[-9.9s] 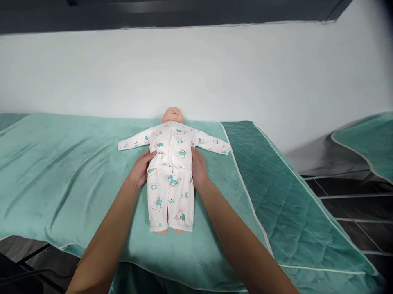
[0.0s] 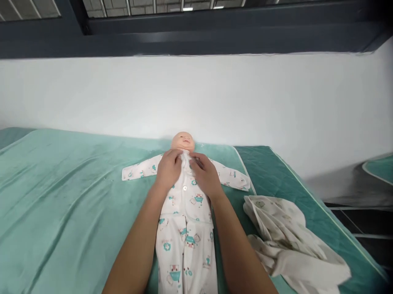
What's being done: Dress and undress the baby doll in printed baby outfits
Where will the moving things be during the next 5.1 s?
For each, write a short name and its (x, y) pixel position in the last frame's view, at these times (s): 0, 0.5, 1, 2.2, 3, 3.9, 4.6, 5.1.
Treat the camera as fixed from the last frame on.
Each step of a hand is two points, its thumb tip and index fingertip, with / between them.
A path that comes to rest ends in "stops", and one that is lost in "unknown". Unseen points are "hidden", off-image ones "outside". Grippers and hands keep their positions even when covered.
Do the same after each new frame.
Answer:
left hand: (178, 155)/(185, 152) (184, 160)/(187, 154) (184, 158)/(187, 154) (181, 157)/(190, 152) (182, 158)/(190, 155) (184, 173)/(188, 169) stops
right hand: (192, 159)/(189, 155) (193, 161)/(188, 156) (193, 161)/(188, 156) (190, 162)/(183, 157) (193, 161)/(191, 153) (195, 179)/(187, 173) (191, 182)/(182, 173) (194, 181)/(190, 174)

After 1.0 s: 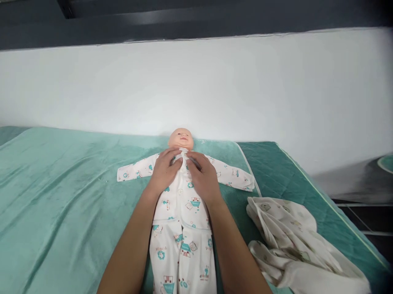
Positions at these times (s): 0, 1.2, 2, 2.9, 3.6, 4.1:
left hand: (181, 158)/(184, 153) (178, 156)/(187, 151) (178, 157)/(187, 154) (180, 174)/(184, 170) (180, 174)/(183, 171) (181, 175)/(182, 172)
right hand: (190, 161)/(185, 156) (187, 162)/(180, 157) (190, 161)/(188, 152) (191, 182)/(183, 174) (187, 185)/(178, 175) (190, 184)/(186, 176)

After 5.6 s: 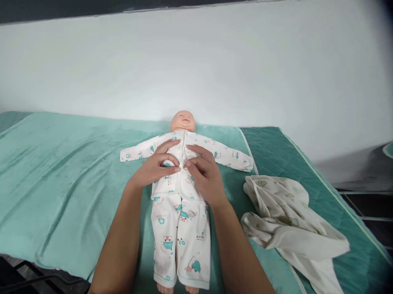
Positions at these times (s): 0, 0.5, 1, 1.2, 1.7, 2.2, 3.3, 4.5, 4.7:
white printed baby shirt: (183, 164) (182, 165) (182, 165) (182, 165) (182, 165) (182, 165) (208, 155) (215, 167) (215, 166)
left hand: (181, 168)/(179, 171) (180, 169)/(178, 171) (179, 169)/(178, 171) (181, 169)/(181, 171) (182, 168)/(181, 167) (180, 168)/(181, 169) (141, 141)/(141, 143) (149, 141)/(154, 137) (148, 142)/(154, 138)
right hand: (189, 163)/(185, 167) (186, 165)/(184, 168) (185, 165)/(183, 169) (185, 165)/(181, 169) (186, 165)/(183, 171) (187, 164)/(182, 169) (226, 154)/(229, 158) (211, 140)/(202, 138) (212, 138)/(203, 136)

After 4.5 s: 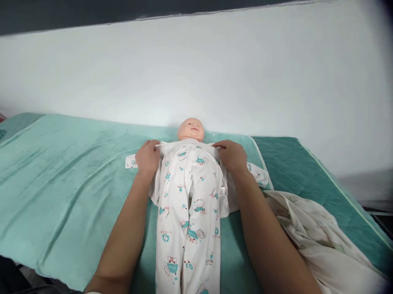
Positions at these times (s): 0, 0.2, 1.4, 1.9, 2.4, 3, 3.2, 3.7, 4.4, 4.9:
baby doll: (190, 192) (190, 192) (193, 193) (200, 192) (196, 192) (194, 192) (195, 191) (194, 189) (190, 185) (182, 183)
white printed baby shirt: (225, 180) (225, 179) (157, 178) (162, 181) (162, 182) (157, 183) (157, 183) (234, 186) (237, 188) (235, 185)
left hand: (155, 149)/(160, 144) (154, 150)/(161, 145) (152, 149)/(155, 145) (150, 159)/(157, 154) (154, 158)/(157, 153) (157, 154)/(160, 148) (156, 153)/(159, 148) (162, 154)/(167, 141) (227, 156)/(226, 152) (226, 160)/(224, 158)
right hand: (221, 150)/(212, 147) (223, 148)/(213, 146) (170, 153)/(168, 150) (182, 146)/(179, 143) (176, 150)/(172, 146) (189, 147)/(185, 140) (218, 154)/(215, 147) (234, 156)/(229, 150) (230, 157)/(227, 154) (235, 155)/(230, 157)

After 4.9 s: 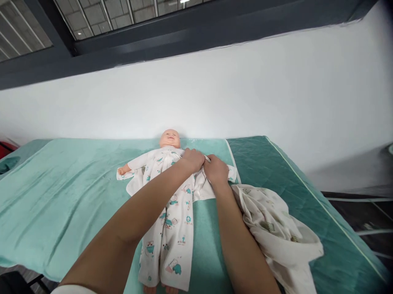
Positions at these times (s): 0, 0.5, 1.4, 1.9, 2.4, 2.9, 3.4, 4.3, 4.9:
baby doll: (168, 187) (167, 186) (157, 183) (156, 184) (159, 186) (162, 190) (163, 186) stops
white printed baby shirt: (203, 183) (203, 182) (197, 177) (197, 177) (199, 179) (191, 181) stops
white printed baby pants: (168, 219) (168, 219) (168, 219) (168, 219) (168, 219) (168, 219) (156, 211) (156, 221) (156, 223)
left hand: (200, 163)/(200, 161) (196, 161)/(200, 159) (176, 151)/(182, 149) (176, 152)/(183, 149) (185, 156)/(191, 153) (172, 156)/(173, 152) (156, 160)/(155, 155) (160, 165)/(156, 169) (154, 164)/(148, 174)
right hand: (207, 158)/(205, 160) (208, 157)/(205, 160) (211, 156)/(209, 156) (210, 154)/(210, 152) (218, 153)/(215, 149) (189, 156)/(188, 152) (165, 168)/(169, 156) (157, 177)/(167, 175) (172, 193)/(184, 200)

